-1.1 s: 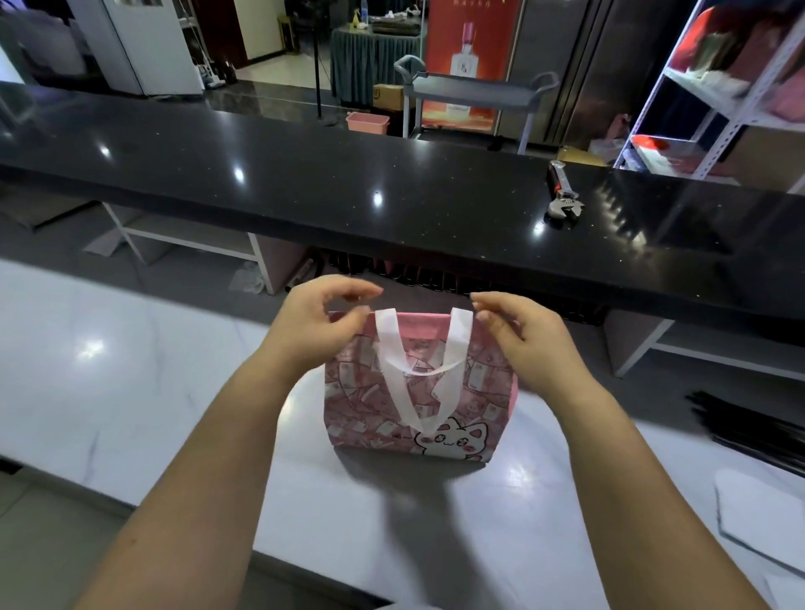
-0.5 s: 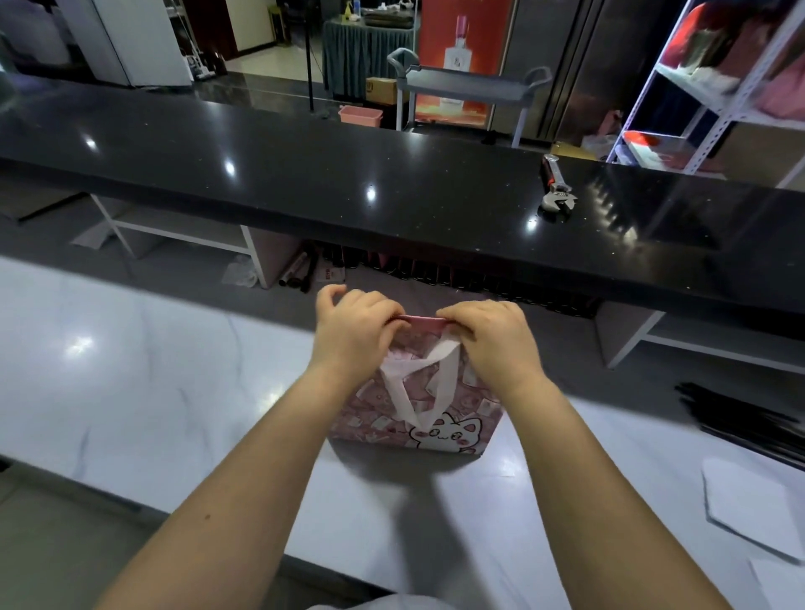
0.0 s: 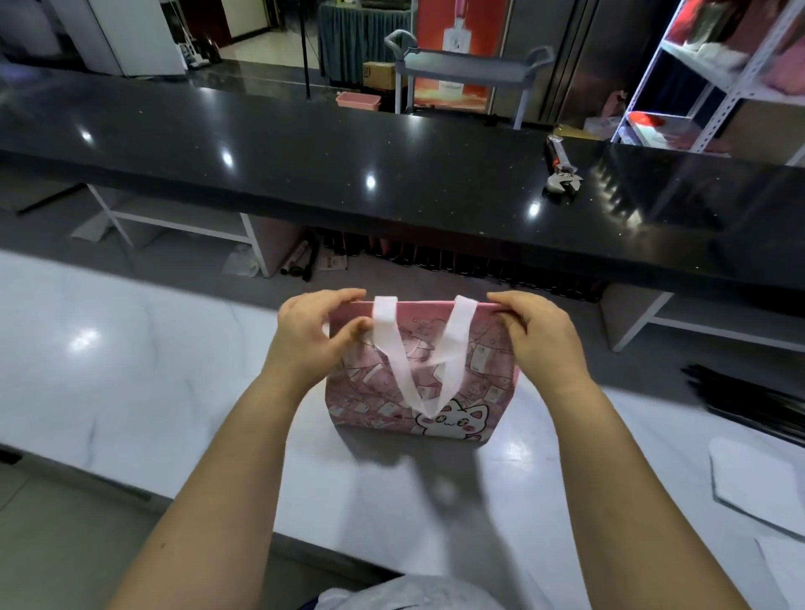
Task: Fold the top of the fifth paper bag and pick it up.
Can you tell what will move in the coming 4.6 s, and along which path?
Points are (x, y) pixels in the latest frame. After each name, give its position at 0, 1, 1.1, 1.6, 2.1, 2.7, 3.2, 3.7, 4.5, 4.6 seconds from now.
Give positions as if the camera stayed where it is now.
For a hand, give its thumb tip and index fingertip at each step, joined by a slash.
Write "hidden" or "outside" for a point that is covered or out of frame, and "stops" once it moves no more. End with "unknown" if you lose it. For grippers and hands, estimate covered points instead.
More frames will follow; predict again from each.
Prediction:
pink cat-print bag with white handles: (420, 371) (411, 337) (410, 339) (404, 337) (402, 334) (403, 331) (402, 344) (414, 340) stops
left hand: (371, 321)/(363, 299) (406, 400)/(398, 358) (405, 406)/(394, 359) (367, 397)/(378, 383) (384, 410)/(369, 389) (382, 407)/(362, 407) (432, 443)/(421, 428) (343, 362)/(340, 346) (344, 376)/(344, 358) (338, 381)/(336, 366)
right hand: (506, 313)/(492, 297) (450, 400)/(461, 358) (441, 404)/(450, 363) (435, 406)/(446, 386) (436, 390)/(447, 386) (433, 403)/(455, 405) (475, 387)/(493, 379) (465, 376)/(467, 367) (468, 389)/(471, 372) (471, 392)/(475, 380)

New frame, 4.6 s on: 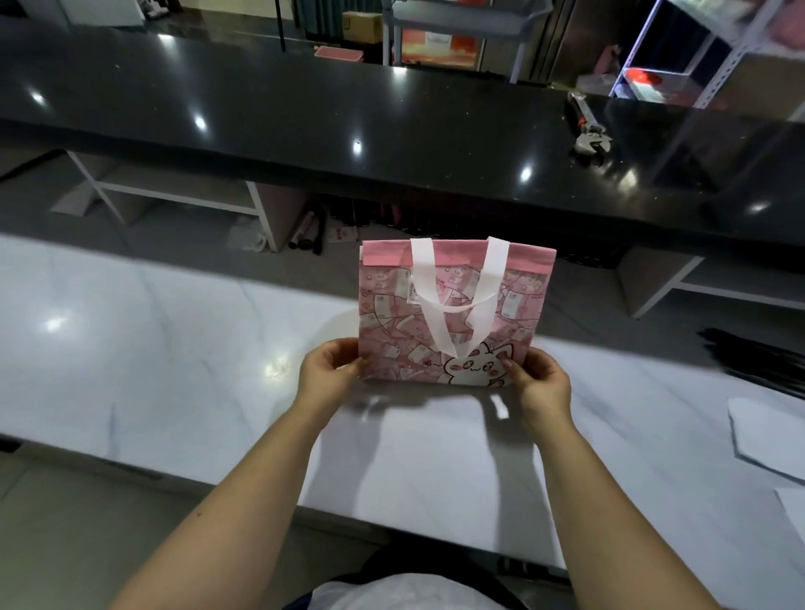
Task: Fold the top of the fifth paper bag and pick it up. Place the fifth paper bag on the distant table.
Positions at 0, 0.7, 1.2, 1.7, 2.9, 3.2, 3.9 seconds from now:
pink cat-print bag with white handles: (453, 313) (239, 356) outside outside outside outside outside
left hand: (367, 358)/(366, 343) (146, 467)/(134, 464) outside outside outside outside outside
right hand: (502, 364)/(507, 351) (335, 378)/(337, 368) outside outside outside outside outside

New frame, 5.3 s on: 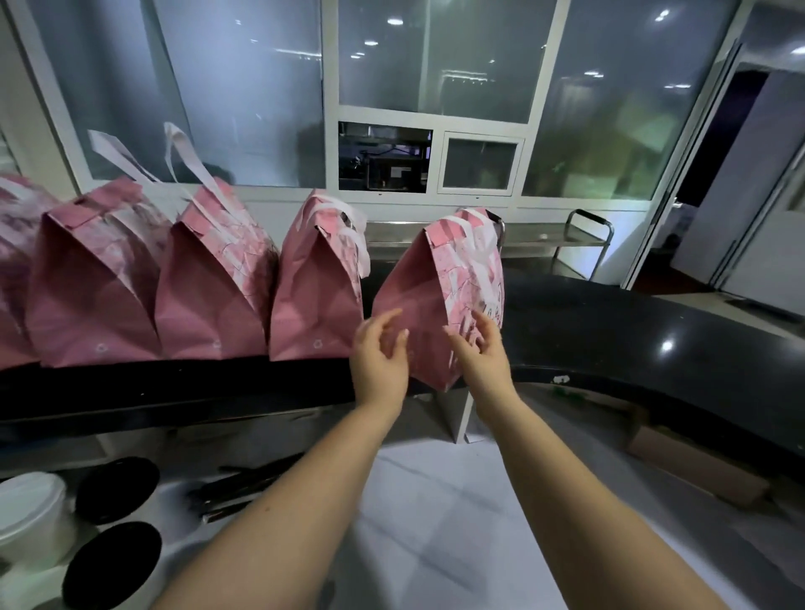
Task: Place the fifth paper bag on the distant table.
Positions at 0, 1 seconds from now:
pink cat-print bag with white handles: (438, 299) (411, 285)
left hand: (405, 332)/(400, 306) (381, 337)/(369, 342)
right hand: (441, 328)/(466, 310) (430, 336)/(437, 327)

